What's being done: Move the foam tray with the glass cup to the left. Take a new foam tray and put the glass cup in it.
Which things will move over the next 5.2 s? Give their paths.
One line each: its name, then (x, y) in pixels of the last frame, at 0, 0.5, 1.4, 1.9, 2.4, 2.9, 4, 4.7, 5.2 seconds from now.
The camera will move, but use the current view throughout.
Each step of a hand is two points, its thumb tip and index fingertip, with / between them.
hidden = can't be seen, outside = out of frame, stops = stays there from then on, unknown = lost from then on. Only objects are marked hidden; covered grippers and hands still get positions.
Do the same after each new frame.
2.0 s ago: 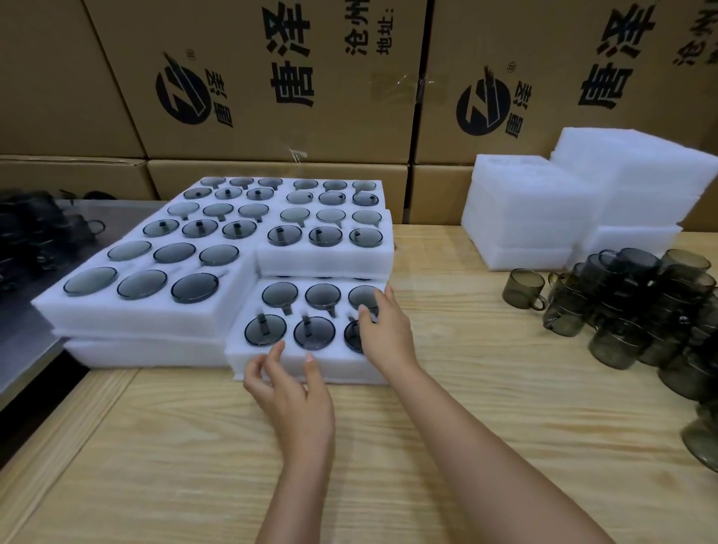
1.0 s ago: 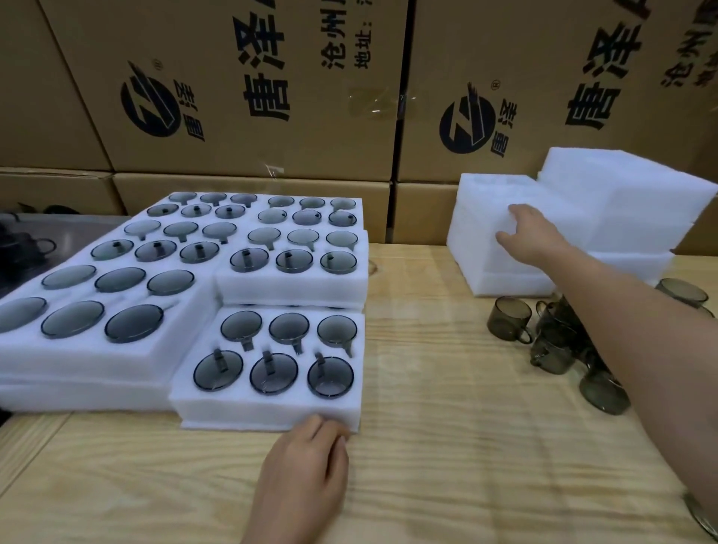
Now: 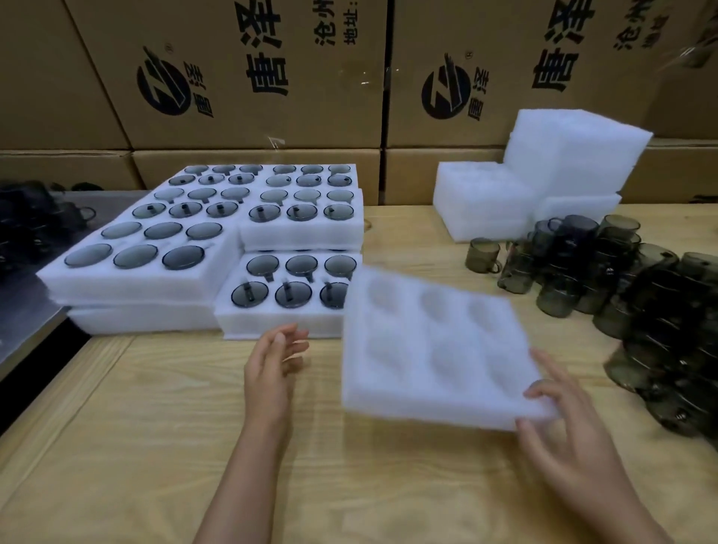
white six-hole foam tray: (438, 350) (426, 386) (425, 387) (424, 387) (430, 389) (430, 389) (430, 389) (436, 383) (435, 391)
smoky glass cup: (630, 367) (630, 367) (624, 362) (535, 322) (365, 333) (368, 336) hidden (364, 340) (364, 340)
smoky glass cup: (517, 274) (517, 274) (517, 274) (517, 274) (517, 274) (517, 274) (517, 274) (516, 269) (475, 277)
left hand: (282, 334)/(298, 328) (342, 360)/(343, 336) (340, 361)/(344, 337) (339, 362)/(340, 338) (361, 360)/(345, 322) (357, 362)/(347, 320) (395, 314)/(403, 301) (355, 344)/(357, 321) (363, 313)/(371, 290)
right hand: (512, 422)/(519, 402) (595, 365)/(606, 338) (624, 358)/(631, 356) (543, 331)/(546, 326) (365, 337)/(364, 340) (351, 340)/(358, 341) (355, 346)/(349, 296) (505, 273)/(511, 281) (478, 277)/(484, 285)

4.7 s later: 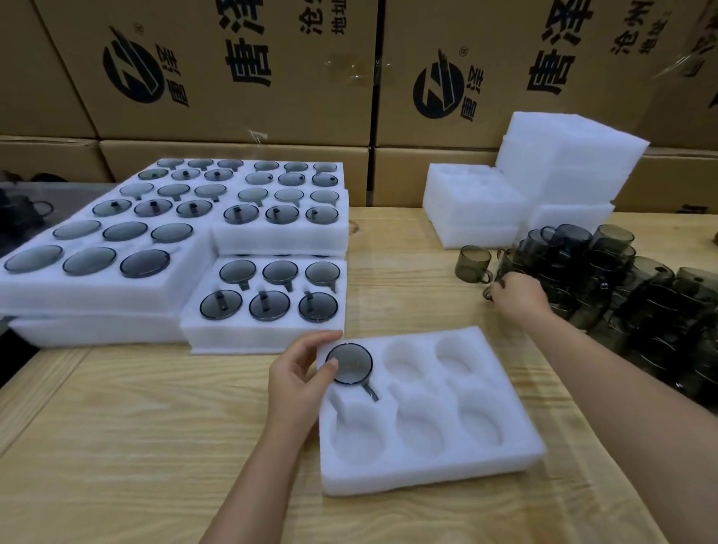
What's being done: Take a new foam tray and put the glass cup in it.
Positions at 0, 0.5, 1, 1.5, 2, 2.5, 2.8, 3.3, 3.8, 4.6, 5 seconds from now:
smoky glass cup: (508, 280) (467, 293) (422, 359) (418, 364) stops
smoky glass cup: (472, 264) (472, 264) (472, 264) (472, 264) (472, 264) (472, 264) (472, 264) (468, 269) (482, 327) (469, 359) (469, 362)
left hand: (335, 364)/(339, 338) (344, 332)/(353, 307) (409, 328)/(421, 318) (406, 338)/(409, 325) (415, 336)/(404, 306) (418, 349)/(398, 312) (421, 357)/(413, 323) (419, 357)/(416, 328) (438, 345)/(436, 294) (465, 362)/(455, 334) (485, 367)/(448, 306)
right hand: (497, 285)/(502, 292) (470, 292)/(476, 300) (420, 355)/(427, 364) (415, 361)/(425, 371) (391, 355)/(376, 310) (388, 361)/(380, 320) (449, 277)/(447, 267) (468, 269)/(478, 275) (482, 328)/(489, 327) (456, 316)/(456, 309) (435, 332)/(425, 305)

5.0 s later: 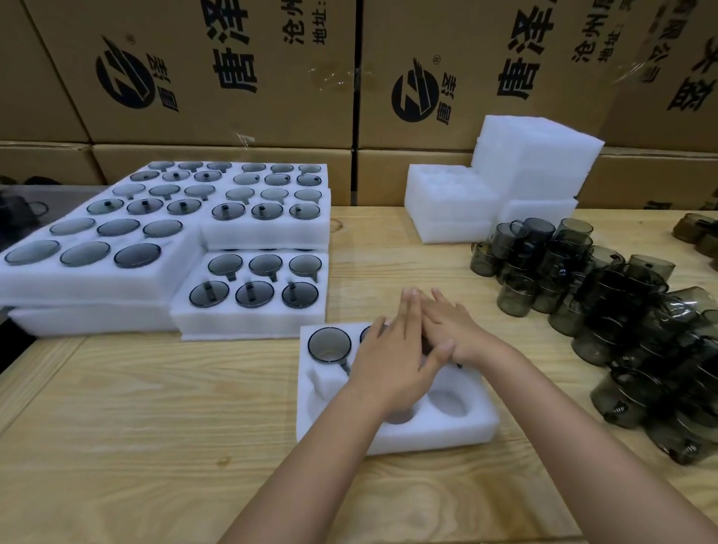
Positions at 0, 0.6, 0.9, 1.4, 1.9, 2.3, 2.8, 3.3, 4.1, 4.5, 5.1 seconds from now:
smoky glass cup: (516, 295) (516, 295) (514, 291) (492, 308) (334, 364) (322, 375) (316, 385) (319, 389) (325, 397) stops
smoky glass cup: (623, 397) (623, 397) (623, 397) (623, 397) (623, 397) (623, 397) (623, 397) (623, 397) (616, 392) (589, 398) (535, 398)
left hand: (448, 342)/(416, 289) (382, 328)/(377, 302) (307, 355)/(307, 334) (301, 351)/(307, 335) (329, 384)/(328, 342) (309, 380)/(319, 343) (303, 364)/(321, 350) (342, 334)/(355, 309) (320, 357)/(320, 321) (315, 354)/(317, 322) (312, 353)/(315, 324)
right hand: (407, 315)/(400, 292) (409, 308)/(411, 288) (497, 305)/(509, 294) (501, 315)/(496, 312) (342, 372)/(335, 361) (316, 390)/(330, 355) (314, 403)/(331, 343) (318, 367)/(318, 310) (591, 395)/(629, 378) (592, 431)/(573, 409) (532, 419)/(524, 359)

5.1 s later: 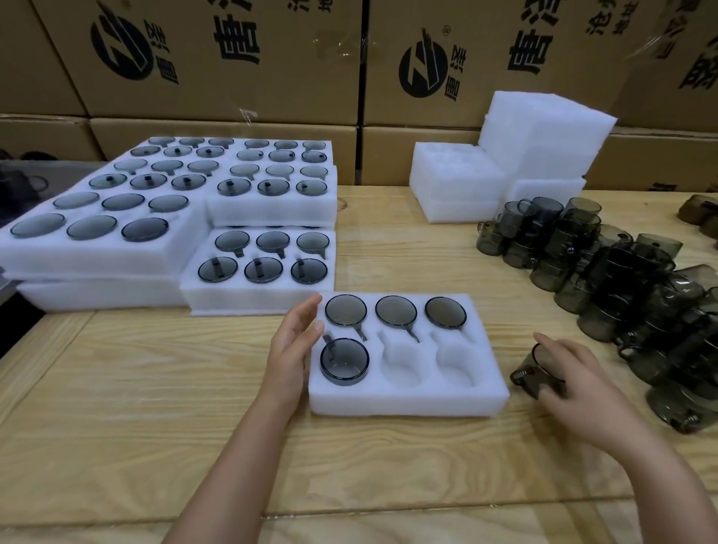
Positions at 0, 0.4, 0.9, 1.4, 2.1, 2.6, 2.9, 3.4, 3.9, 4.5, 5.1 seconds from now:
smoky glass cup: (542, 371) (487, 332) (410, 352) (409, 350) hidden hidden hidden (402, 353) stops
smoky glass cup: (681, 405) (681, 405) (681, 405) (681, 405) (681, 405) (681, 405) (684, 399) (669, 401) (561, 378) (520, 374) (566, 370)
left hand: (325, 326)/(327, 298) (390, 330)/(402, 299) (383, 320)/(406, 303) (383, 299)/(396, 285) (397, 325)/(402, 288) (463, 364)/(434, 306) (457, 376)/(423, 331) (447, 377)/(426, 348) (450, 377)/(427, 341) (447, 377)/(429, 342) (432, 342)/(434, 321)
right hand: (539, 391)/(532, 334) (458, 343)/(482, 289) (392, 365)/(409, 302) (392, 350)/(400, 302) (380, 347)/(385, 292) (466, 314)/(449, 297) (658, 387)/(710, 372) (653, 381)/(681, 388) (537, 375)/(581, 353) (538, 397)/(494, 352) (537, 379)/(560, 335)

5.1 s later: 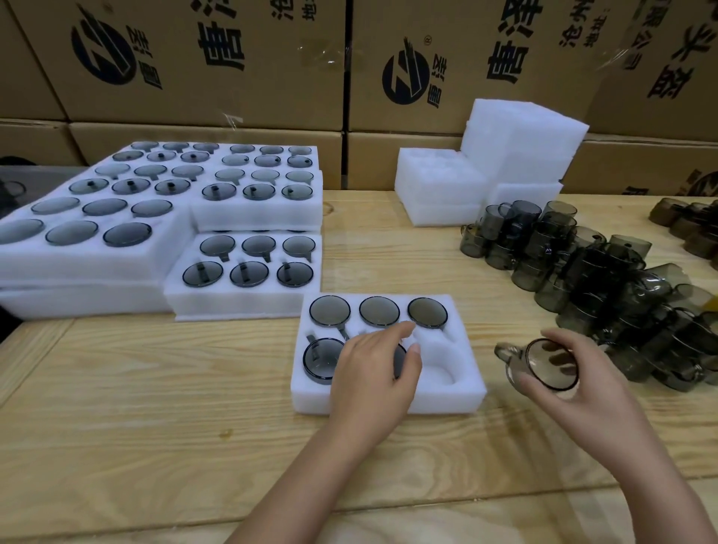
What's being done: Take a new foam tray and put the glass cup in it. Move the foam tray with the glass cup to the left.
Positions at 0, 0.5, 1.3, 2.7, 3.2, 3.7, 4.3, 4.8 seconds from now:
white six-hole foam tray: (386, 353) (386, 353) (386, 353) (386, 353) (386, 353) (377, 338) (243, 240) (238, 237)
smoky glass cup: (330, 311) (330, 311) (330, 311) (330, 311) (323, 304) (315, 295) (196, 211) (201, 211)
smoky glass cup: (379, 312) (379, 312) (379, 312) (379, 312) (379, 312) (370, 294) (243, 209) (245, 211)
smoky glass cup: (427, 312) (427, 312) (427, 312) (427, 312) (427, 312) (425, 292) (287, 208) (290, 212)
smoky glass cup: (324, 360) (324, 360) (324, 360) (324, 360) (313, 356) (303, 351) (185, 243) (184, 239)
smoky glass cup: (397, 360) (397, 360) (397, 360) (397, 360) (397, 360) (365, 349) (237, 239) (235, 238)
smoky glass cup: (543, 366) (449, 341) (446, 351) hidden (439, 359) (441, 352) (292, 242) (288, 241)
left hand: (415, 341)/(417, 321) (443, 360)/(432, 317) (475, 357)/(471, 284) (466, 318)/(468, 303) (394, 290)/(380, 263) (334, 360)/(303, 333) (217, 284)/(195, 248) (202, 287)/(192, 241)
right hand: (516, 375)/(537, 332) (427, 356)/(439, 310) (425, 306)/(412, 290) (408, 329)/(409, 282) (435, 297)/(435, 274) (454, 368)/(453, 317) (296, 274)/(299, 213) (282, 272)/(316, 224)

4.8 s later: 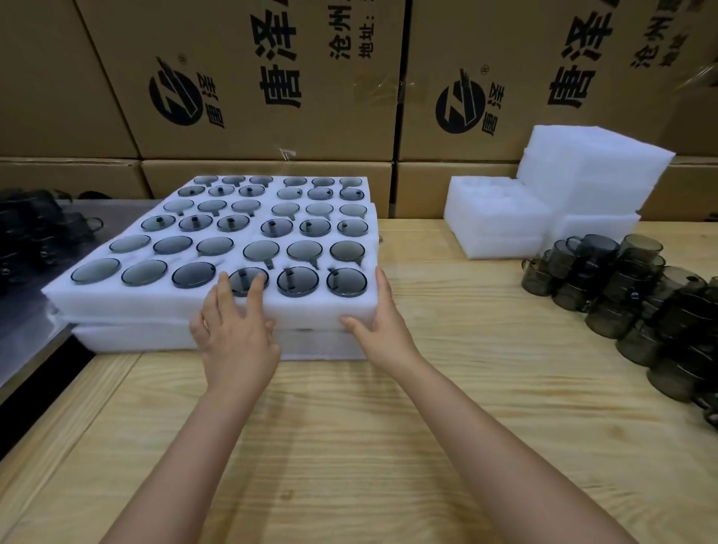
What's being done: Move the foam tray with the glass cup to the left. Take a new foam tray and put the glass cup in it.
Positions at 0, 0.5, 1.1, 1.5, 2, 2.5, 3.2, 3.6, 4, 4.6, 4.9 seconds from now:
white six-hole foam tray: (497, 201) (497, 201) (495, 199) (468, 191) (511, 363) (482, 429) (483, 432) stops
smoky glass cup: hidden hidden hidden hidden outside outside outside outside outside (480, 362) (414, 365)
left hand: (261, 328)/(254, 282) (433, 391)/(438, 376) (435, 390)/(440, 384) (429, 378)/(436, 372) (355, 362)/(374, 353) (395, 407)/(385, 361) (399, 410)/(386, 363) (399, 409)/(385, 362) (398, 408)/(386, 362) (406, 376)/(410, 342) (407, 359)/(400, 337)
right hand: (341, 315)/(375, 264) (477, 321)/(474, 307) (470, 220)/(474, 228) (490, 219)/(475, 221) (626, 450)/(596, 426) (657, 478)/(642, 416) outside outside outside (472, 370)/(479, 367) (412, 367)/(421, 372)

